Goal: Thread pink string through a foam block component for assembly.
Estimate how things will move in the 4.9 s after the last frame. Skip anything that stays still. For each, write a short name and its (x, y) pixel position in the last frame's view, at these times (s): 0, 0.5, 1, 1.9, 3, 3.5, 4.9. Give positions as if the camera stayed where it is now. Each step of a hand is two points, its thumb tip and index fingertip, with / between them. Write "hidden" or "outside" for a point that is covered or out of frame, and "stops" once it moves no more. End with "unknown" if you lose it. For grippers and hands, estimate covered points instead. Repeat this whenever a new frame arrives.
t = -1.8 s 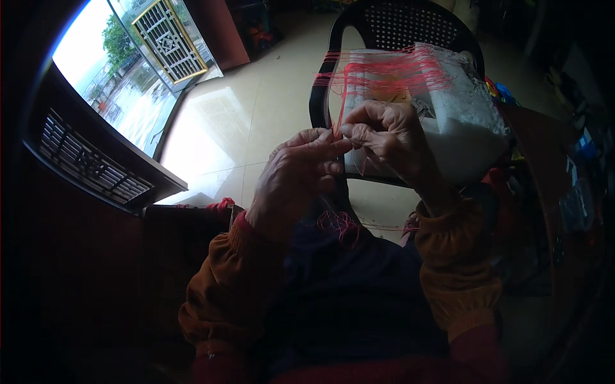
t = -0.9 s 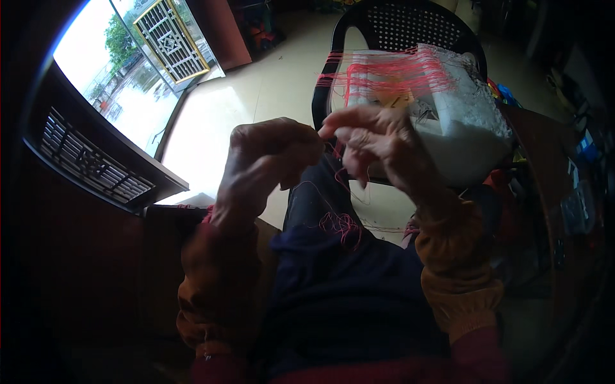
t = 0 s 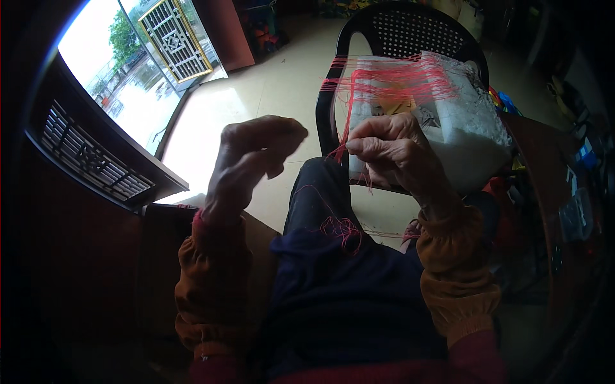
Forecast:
bundle of pink strings: (347, 125) (346, 127) (347, 125) (350, 113) (350, 120) (347, 121) (343, 134)
left hand: (285, 142)/(301, 130) (332, 159)/(333, 151) (328, 163)/(328, 157) (325, 127)/(339, 132) (345, 182)/(337, 174) (328, 170)/(316, 166) (125, 137)/(124, 127)
right hand: (352, 140)/(348, 149) (350, 142)/(346, 150) (350, 145)/(348, 154) (343, 161)/(339, 154) (357, 161)/(360, 173) (355, 162)/(350, 171) (469, 98)/(467, 98)

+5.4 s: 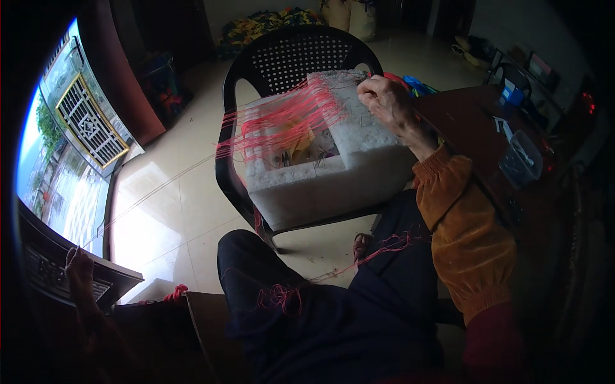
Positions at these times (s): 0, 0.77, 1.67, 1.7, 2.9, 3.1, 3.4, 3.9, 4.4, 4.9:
single pink string strand: (207, 159) (209, 148) (226, 150) (225, 154) hidden hidden hidden hidden hidden hidden
tangled loose pink string: (283, 297) (283, 297) (283, 297) (283, 297) (283, 297) (283, 297) (283, 297) (310, 278) (304, 270) (306, 285)
left hand: (73, 253)/(74, 247) (90, 235)/(90, 232) (128, 212)/(129, 210) (132, 216)/(132, 214) (229, 272)/(229, 265) (231, 271)/(232, 268) (208, 264)/(209, 258) (279, 294)/(277, 283) (187, 291)/(187, 291) (200, 309)/(199, 303)
right hand: (364, 93)/(364, 94) (360, 82)/(364, 86) (362, 96)/(366, 99) (361, 98)/(365, 101) (336, 253)/(331, 251) (311, 261)/(309, 256) (275, 242)/(277, 246) (389, 239)/(389, 235) (413, 242)/(413, 240) (452, 242)/(452, 242)

